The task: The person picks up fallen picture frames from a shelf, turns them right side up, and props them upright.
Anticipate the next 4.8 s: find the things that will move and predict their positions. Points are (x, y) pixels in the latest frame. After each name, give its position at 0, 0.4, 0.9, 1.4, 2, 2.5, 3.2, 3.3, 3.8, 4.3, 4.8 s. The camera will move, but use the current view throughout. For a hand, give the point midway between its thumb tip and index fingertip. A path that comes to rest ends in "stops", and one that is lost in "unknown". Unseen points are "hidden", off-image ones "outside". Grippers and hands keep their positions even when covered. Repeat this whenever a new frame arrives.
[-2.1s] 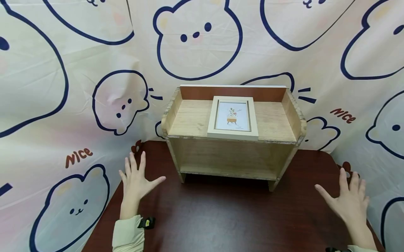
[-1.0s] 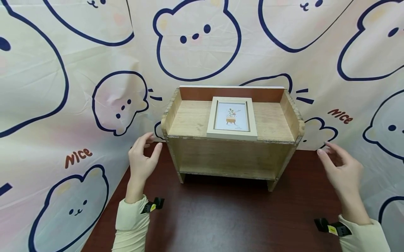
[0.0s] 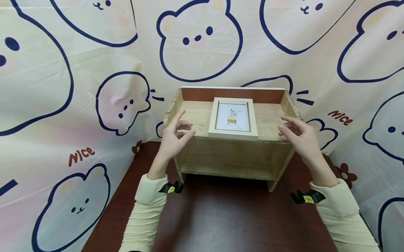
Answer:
cream wooden picture frame with plant print: (233, 118) (233, 118) (233, 118) (233, 118) (233, 118) (233, 117) (233, 116) (233, 116) (233, 112) (234, 106) (235, 102)
left hand: (186, 120) (193, 112) (200, 109) (207, 110) (213, 115) (213, 120) (213, 118) (213, 118) (213, 114) (213, 110) (211, 106)
right hand: (276, 122) (267, 113) (259, 109) (254, 110) (247, 116) (246, 121) (246, 119) (245, 118) (246, 114) (247, 108) (249, 102)

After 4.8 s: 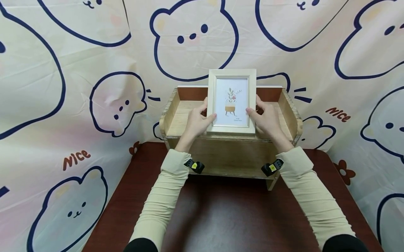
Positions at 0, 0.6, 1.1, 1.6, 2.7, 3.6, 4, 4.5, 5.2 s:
right hand: (246, 101) (247, 100) (246, 103) (247, 101) (247, 98) (246, 95) (245, 95) (246, 92) (253, 62)

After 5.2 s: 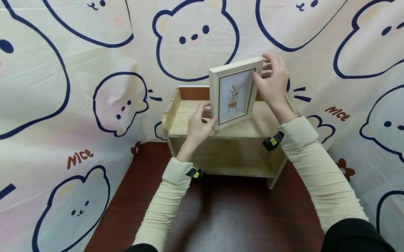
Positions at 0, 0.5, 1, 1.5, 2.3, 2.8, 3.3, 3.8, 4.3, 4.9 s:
left hand: (210, 111) (211, 111) (214, 113) (214, 92) (218, 88) (221, 89) (222, 88) (222, 88) (222, 89) (226, 89)
right hand: (254, 62) (252, 63) (251, 61) (252, 62) (249, 61) (246, 60) (246, 58) (236, 61) (231, 60) (230, 59)

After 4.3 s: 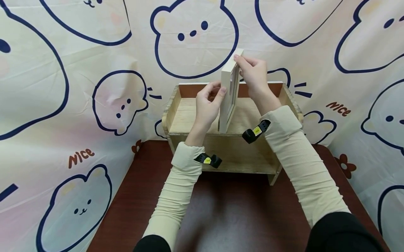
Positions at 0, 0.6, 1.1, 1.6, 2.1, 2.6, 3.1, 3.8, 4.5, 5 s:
cream wooden picture frame with plant print: (230, 92) (230, 91) (231, 91) (230, 91) (233, 91) (232, 91) (232, 91) (232, 91) (220, 92) (216, 93)
left hand: (221, 85) (226, 85) (225, 87) (218, 97) (222, 110) (218, 110) (207, 108) (202, 106) (195, 111) (194, 113)
right hand: (231, 56) (230, 55) (232, 55) (225, 64) (229, 63) (229, 63) (229, 64) (227, 64) (205, 68) (196, 71)

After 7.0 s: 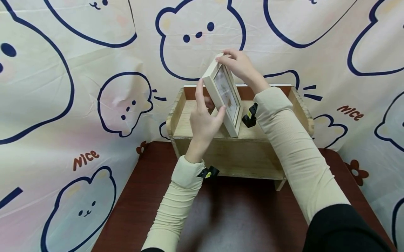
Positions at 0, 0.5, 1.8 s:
cream wooden picture frame with plant print: (224, 95) (232, 94) (237, 94)
left hand: (209, 93) (209, 88) (214, 99)
right hand: (215, 54) (229, 53) (250, 78)

